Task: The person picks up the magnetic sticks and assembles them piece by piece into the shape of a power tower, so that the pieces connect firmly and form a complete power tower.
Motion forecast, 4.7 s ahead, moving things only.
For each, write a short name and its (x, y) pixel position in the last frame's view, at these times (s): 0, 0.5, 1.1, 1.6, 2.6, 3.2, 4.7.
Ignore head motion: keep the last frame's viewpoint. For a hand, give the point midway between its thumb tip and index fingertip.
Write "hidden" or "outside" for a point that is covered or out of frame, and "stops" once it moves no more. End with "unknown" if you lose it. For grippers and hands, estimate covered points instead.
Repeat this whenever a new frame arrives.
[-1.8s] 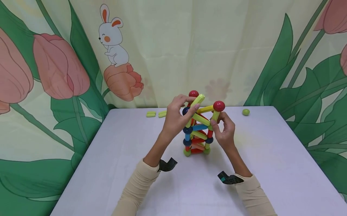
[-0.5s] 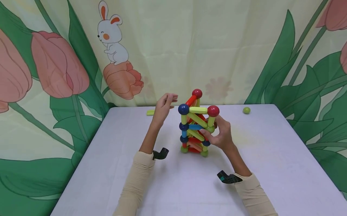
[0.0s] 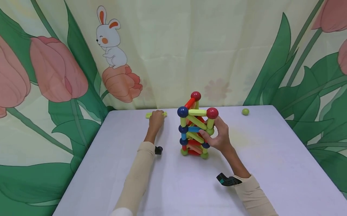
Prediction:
colorful magnetic tower: (196, 129) (204, 129) (201, 127) (199, 126) (199, 126) (199, 128) (198, 129)
long lime magnetic stick: (197, 112) (208, 111) (208, 108) (209, 104) (209, 104) (207, 108) (205, 109)
long lime magnetic stick: (163, 115) (167, 113) (189, 85) (197, 94) (200, 98) (199, 99) (199, 101)
short lime magnetic stick: (149, 115) (149, 115) (149, 115) (149, 115) (149, 115) (151, 114) (181, 86)
left hand: (165, 115) (171, 112) (191, 86) (199, 94) (186, 90) (150, 117) (182, 87)
right hand: (205, 126) (214, 121) (212, 115) (211, 110) (210, 113) (208, 117) (207, 120)

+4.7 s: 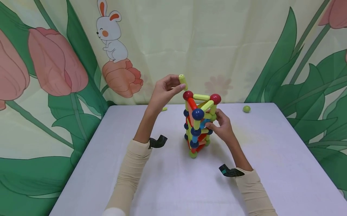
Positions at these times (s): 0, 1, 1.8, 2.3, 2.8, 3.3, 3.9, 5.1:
long lime magnetic stick: (207, 106) (207, 106) (207, 107) (205, 108) (202, 109) (202, 108) (200, 105) (197, 103)
short lime magnetic stick: (183, 82) (188, 84) (188, 84) (189, 83) (189, 83) (192, 81) (201, 78) (204, 76)
short lime magnetic stick: (152, 114) (152, 114) (162, 123) (179, 105) (193, 104) (190, 101) (188, 93) (186, 85)
short lime magnetic stick: (164, 109) (164, 109) (164, 109) hidden hidden hidden (163, 110) (159, 96)
left hand: (185, 83) (165, 102) (162, 124) (178, 106) (192, 106) (185, 96) (166, 111) (161, 94)

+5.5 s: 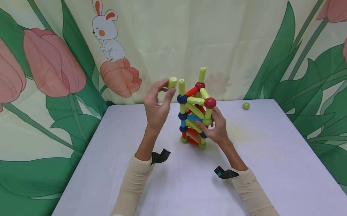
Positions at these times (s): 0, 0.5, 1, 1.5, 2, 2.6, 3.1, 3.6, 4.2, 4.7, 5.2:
long lime magnetic stick: (204, 94) (204, 94) (204, 94) (204, 93) (199, 96) stops
short lime magnetic stick: (202, 74) (203, 74) (202, 75) (202, 75) (191, 78) (191, 78) (191, 78) (191, 79) (191, 83) (191, 86) hidden
short lime magnetic stick: (182, 87) (182, 87) (182, 84) (182, 87) (180, 95) (180, 95) (180, 95) (180, 95) (183, 92) stops
short lime magnetic stick: (172, 84) (207, 90) (211, 92) stops
green magnetic ball: (246, 106) (246, 106) (246, 106) hidden hidden (230, 89) (203, 64) (192, 66) (191, 74) (188, 78) (188, 78)
left hand: (175, 84) (213, 85) (200, 88) (190, 97) (187, 106) (183, 107) (184, 111) (182, 110) (188, 108) (188, 105) (184, 95)
right hand: (201, 116) (202, 117) (207, 117) (242, 101) (244, 107) (230, 88) (206, 63) (194, 72) (192, 81) (195, 80) (210, 92)

